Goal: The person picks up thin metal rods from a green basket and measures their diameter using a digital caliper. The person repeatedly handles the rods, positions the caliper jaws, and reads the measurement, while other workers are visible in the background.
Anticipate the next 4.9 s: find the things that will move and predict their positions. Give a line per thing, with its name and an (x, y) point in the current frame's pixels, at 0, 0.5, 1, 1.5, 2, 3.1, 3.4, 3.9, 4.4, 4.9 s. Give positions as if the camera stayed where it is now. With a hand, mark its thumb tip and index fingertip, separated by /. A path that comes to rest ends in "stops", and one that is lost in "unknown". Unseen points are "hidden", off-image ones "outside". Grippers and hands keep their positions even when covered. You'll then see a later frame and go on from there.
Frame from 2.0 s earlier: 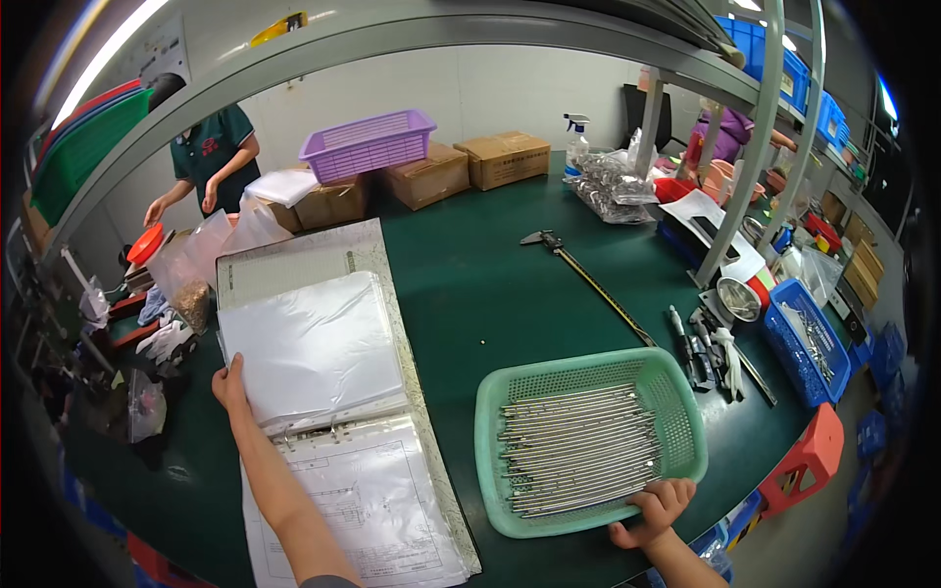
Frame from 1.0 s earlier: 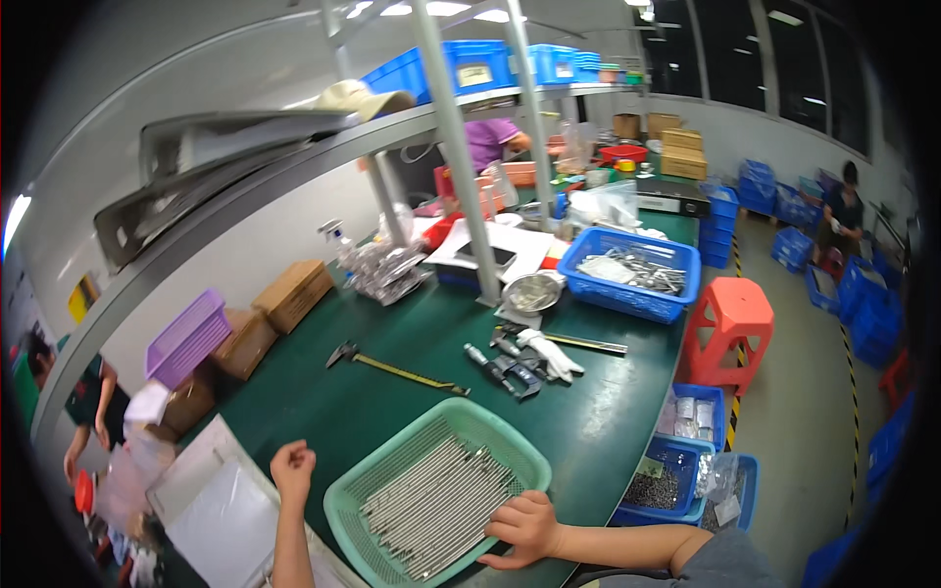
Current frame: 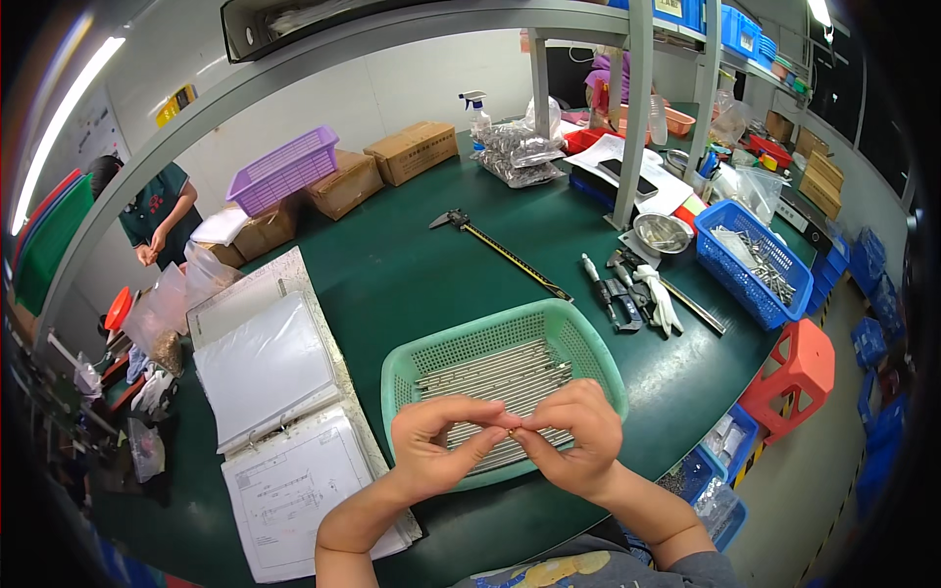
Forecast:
left hand: (500, 434)/(500, 404) (498, 431)/(495, 416) (498, 420)/(496, 411) (429, 352)/(441, 354) (420, 350)/(435, 351) (423, 353)/(435, 357) stops
right hand: (516, 430)/(531, 421) (513, 433)/(524, 421) (518, 423)/(526, 417) (448, 364)/(453, 356) stops

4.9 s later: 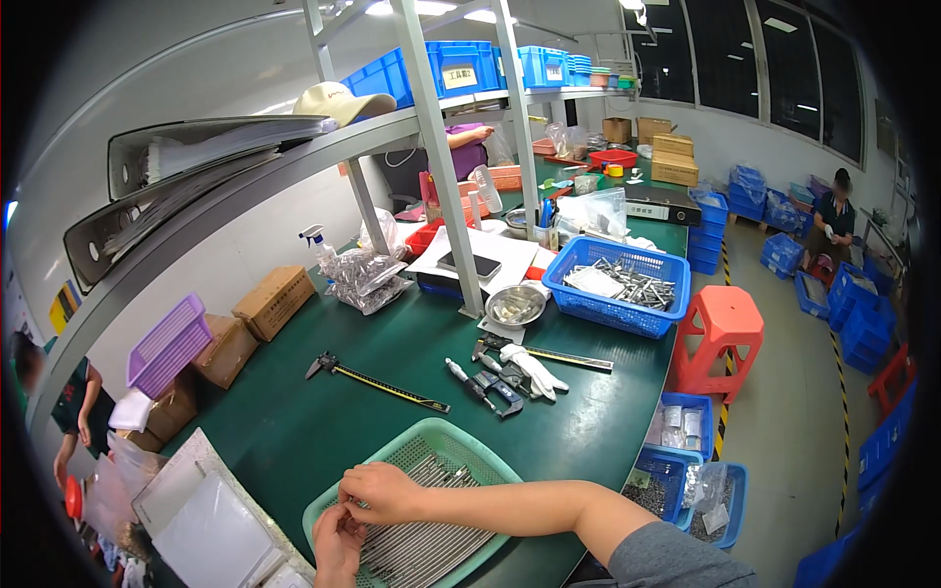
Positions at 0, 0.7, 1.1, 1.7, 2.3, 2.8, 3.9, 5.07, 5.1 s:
right hand: (352, 506)/(351, 498) (353, 509)/(353, 499) (353, 508)/(354, 499) (353, 505)/(358, 498) (353, 507)/(359, 501) (351, 501)/(355, 495) (357, 502)/(356, 491) (493, 359)/(494, 355) (518, 348)/(518, 343)

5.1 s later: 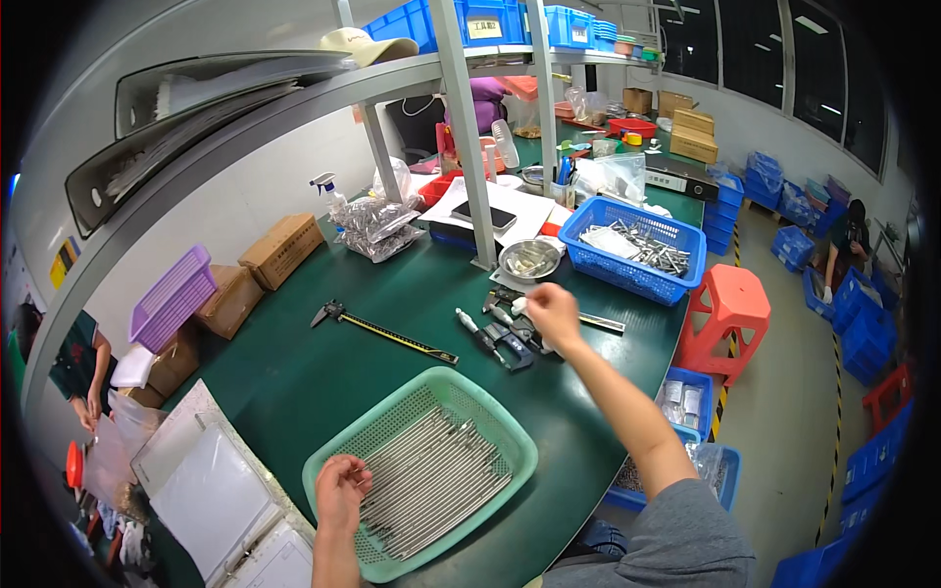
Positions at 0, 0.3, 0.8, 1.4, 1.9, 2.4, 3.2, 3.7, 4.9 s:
shorter digital caliper: (579, 316) (579, 316) (579, 316) (579, 316) (579, 316) (579, 316) (579, 316) (579, 316) (454, 351)
white work glove: (523, 307) (523, 307) (523, 307) (538, 313) (561, 309) (546, 252) (552, 273) (559, 278) (559, 278)
left hand: (344, 463)/(352, 462) (352, 470)/(362, 472) (355, 476)/(365, 477) (393, 489)/(388, 488) (394, 493)/(390, 491) stops
right hand: (529, 303)/(530, 298) (550, 298)/(554, 296) (547, 292)/(543, 291) (546, 341)/(548, 321) (574, 319)/(570, 307) (570, 254)/(565, 243) (545, 284)/(551, 279) (547, 295)/(546, 289) (462, 368)/(480, 361)

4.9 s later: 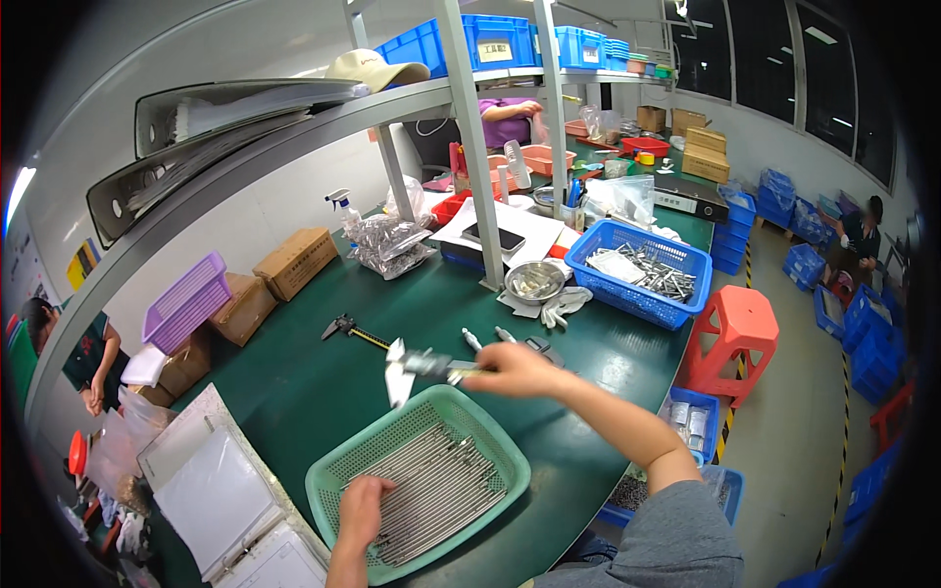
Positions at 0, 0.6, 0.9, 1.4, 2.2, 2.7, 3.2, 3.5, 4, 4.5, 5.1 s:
green plastic basket of metal rods: (419, 482) (419, 482) (419, 482) (419, 482) (419, 482) (419, 482) (419, 482) (419, 482) (419, 482) (419, 482) (400, 506)
shorter digital caliper: (459, 369) (407, 430) (418, 429) (416, 431) (415, 433) (412, 429) (409, 426) (417, 396) (412, 408) (424, 408) (397, 409)
left hand: (374, 479)/(387, 486) (336, 466)/(364, 472) (350, 481)/(356, 469) (342, 477)/(346, 478) (345, 476)/(349, 476) (341, 473)/(340, 479) (339, 470)/(342, 477) (356, 481)/(359, 485) (377, 490)/(376, 492) (362, 493)/(334, 481) (316, 524)/(297, 513)
right hand: (467, 385)/(485, 378) (380, 465)/(404, 436) (390, 464)/(400, 437) (391, 464)/(393, 439) (398, 464)/(392, 441) (392, 459)/(405, 438) (393, 454)/(403, 431) (392, 414)/(412, 396) (397, 429)/(421, 407) (399, 430)/(422, 406) (393, 418)/(419, 399)

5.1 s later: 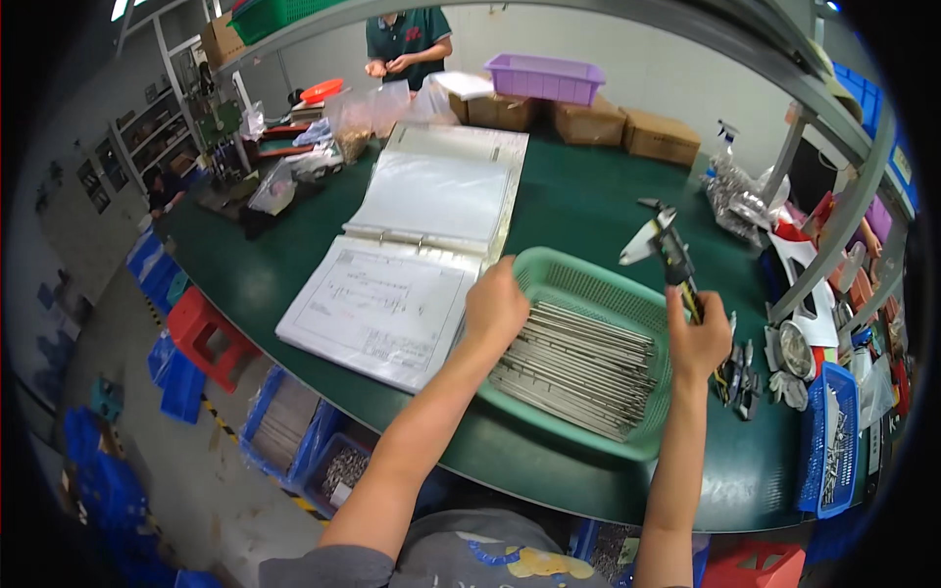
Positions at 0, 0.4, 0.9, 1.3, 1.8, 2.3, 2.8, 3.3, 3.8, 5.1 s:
shorter digital caliper: (688, 291) (677, 303) (666, 299) (677, 298) (723, 311) (715, 285) (710, 272) (705, 282) stops
gray micrometer: (748, 382) (748, 382) (748, 382) (748, 382) (748, 382) (748, 382) (748, 382) (748, 382) (748, 382) (754, 407)
left hand: (514, 286)/(511, 264) (507, 288)/(504, 263) (530, 290)/(528, 258) (537, 307)/(541, 297) (529, 322)/(528, 308) (535, 331)/(528, 317) (532, 335)/(528, 322) (533, 334)/(528, 322) (529, 334)/(526, 324) (558, 356)/(558, 349)
right hand: (671, 294)/(695, 306) (654, 304)/(681, 312) (649, 308)/(672, 315) (656, 311)/(677, 315) (716, 321)/(723, 315) (710, 292)/(715, 289) (703, 282)/(706, 287) (678, 322)/(687, 329) (689, 318)/(707, 308) (756, 420)/(772, 410)

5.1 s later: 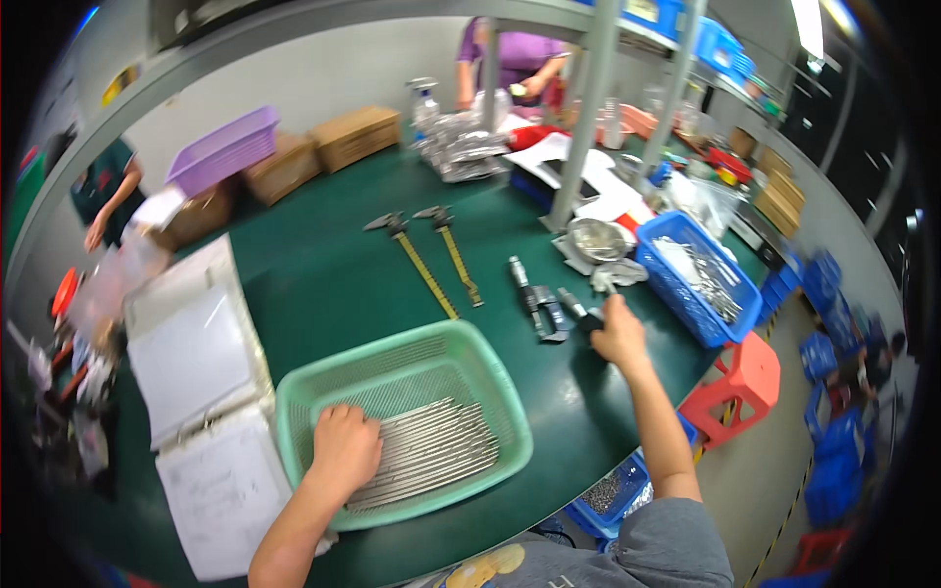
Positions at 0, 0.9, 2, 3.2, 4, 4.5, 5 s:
white work glove: (617, 275) (615, 277) hidden hidden hidden hidden (775, 328)
gray micrometer: (591, 322) (572, 314) stops
left hand: (377, 440)/(372, 434) (398, 427)/(390, 414) (385, 430)/(381, 419) (386, 421)/(381, 410) (377, 404)/(370, 400) (389, 419)/(381, 414) (390, 398)/(382, 397)
right hand: (602, 327)/(610, 308) (629, 287)/(633, 278) unknown

